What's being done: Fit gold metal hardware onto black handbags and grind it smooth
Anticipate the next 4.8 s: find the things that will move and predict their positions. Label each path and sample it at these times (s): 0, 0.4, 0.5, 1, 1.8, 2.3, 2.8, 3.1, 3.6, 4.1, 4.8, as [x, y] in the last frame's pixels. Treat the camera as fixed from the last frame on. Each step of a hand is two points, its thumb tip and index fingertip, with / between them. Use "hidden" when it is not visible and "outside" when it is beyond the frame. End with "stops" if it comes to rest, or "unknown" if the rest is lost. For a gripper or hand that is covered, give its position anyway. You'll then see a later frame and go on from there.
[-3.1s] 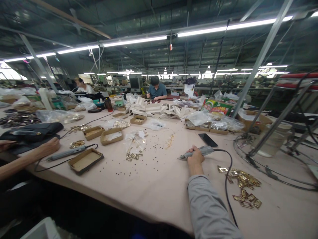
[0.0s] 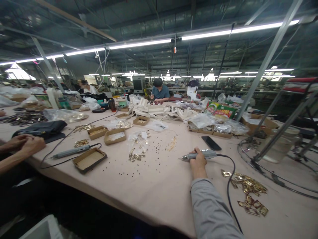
gray corded rotary tool: [200, 155] [221, 178] [238, 210] outside outside outside outside outside outside outside outside
right hand: [196, 146]/[200, 151] [211, 167]/[216, 168] [219, 196]/[225, 195] outside outside outside outside outside outside outside outside

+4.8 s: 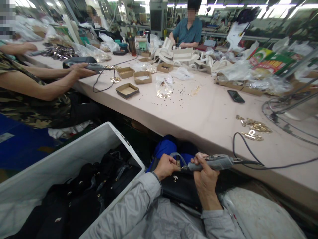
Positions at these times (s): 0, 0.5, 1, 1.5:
gray corded rotary tool: [210, 163] [205, 163] [189, 169] [208, 161]
right hand: [199, 155]/[202, 159] [188, 156]/[192, 163] [170, 173]/[177, 173] [193, 164]/[197, 165]

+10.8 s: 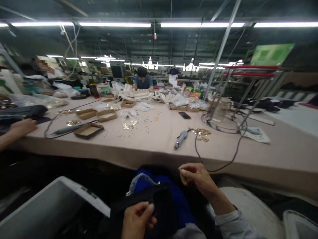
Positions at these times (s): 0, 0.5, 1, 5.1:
black handbag: [144, 209] [145, 225] [143, 226] hidden
left hand: [155, 203]/[155, 214] [155, 218]/[159, 210] [154, 224]/[160, 216] unknown
right hand: [182, 172]/[179, 171] [154, 203]/[155, 205] [148, 206]/[151, 208] unknown

